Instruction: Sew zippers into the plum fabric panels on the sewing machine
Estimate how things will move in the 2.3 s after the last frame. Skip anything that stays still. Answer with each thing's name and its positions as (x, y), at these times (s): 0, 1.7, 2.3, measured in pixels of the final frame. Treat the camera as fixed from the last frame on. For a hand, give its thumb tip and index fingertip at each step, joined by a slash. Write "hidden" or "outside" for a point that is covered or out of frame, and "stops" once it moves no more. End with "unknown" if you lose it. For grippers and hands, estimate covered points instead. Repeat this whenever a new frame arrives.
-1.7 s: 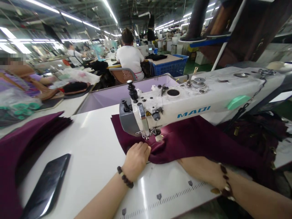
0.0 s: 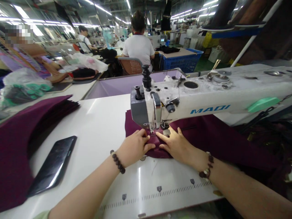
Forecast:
left hand: (153, 144)/(149, 142) (158, 151)/(151, 136) (158, 151)/(151, 136)
right hand: (160, 145)/(156, 135) (237, 60)/(228, 95) (197, 33)/(202, 38)

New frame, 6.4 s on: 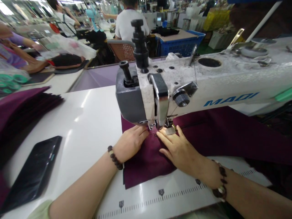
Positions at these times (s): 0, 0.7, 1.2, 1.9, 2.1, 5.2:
plum fabric panel with zipper and dark backing: (201, 134) (200, 134) (198, 134) (194, 135) (195, 136) (190, 133)
left hand: (147, 134)/(151, 134) (155, 150)/(151, 141) (138, 144)/(137, 138) (155, 155)/(152, 135) (154, 154)/(151, 134) (156, 150)/(150, 131)

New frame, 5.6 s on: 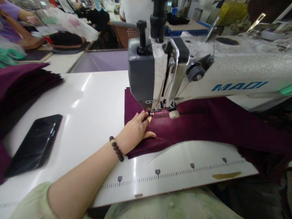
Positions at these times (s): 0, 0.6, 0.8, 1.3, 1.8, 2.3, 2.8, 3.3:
plum fabric panel with zipper and dark backing: (192, 122) (191, 120) (193, 122) (193, 121) (194, 121) (192, 122) (194, 122) (182, 149)
left hand: (155, 135)/(151, 117) (155, 135)/(151, 117) (154, 136)/(150, 118) (155, 135)/(151, 119) (154, 133)/(151, 117) (153, 131)/(151, 116) (153, 131)/(151, 116) (155, 137)/(153, 126)

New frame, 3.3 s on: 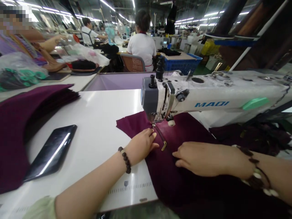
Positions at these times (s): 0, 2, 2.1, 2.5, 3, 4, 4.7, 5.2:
plum fabric panel with zipper and dark backing: (180, 155) (171, 170) (172, 167) (176, 166) (177, 169) (173, 159) (173, 157) (175, 161)
pink-handled thread snips: hidden (207, 135) (207, 135) (207, 135) (212, 137) (191, 164) (176, 166) (188, 161)

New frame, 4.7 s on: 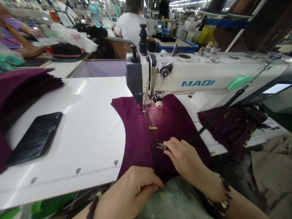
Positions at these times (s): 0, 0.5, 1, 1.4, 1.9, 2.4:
plum fabric panel with zipper and dark backing: (160, 137) (161, 140) (163, 144) (162, 143) (167, 148) (121, 118)
pink-handled thread snips: (164, 147) (175, 141) (198, 116) stops
right hand: (166, 149)/(164, 147) (180, 143)/(176, 140) (206, 125)/(203, 126) (201, 181)/(193, 184) (207, 178)/(186, 167) (166, 157)/(162, 159)

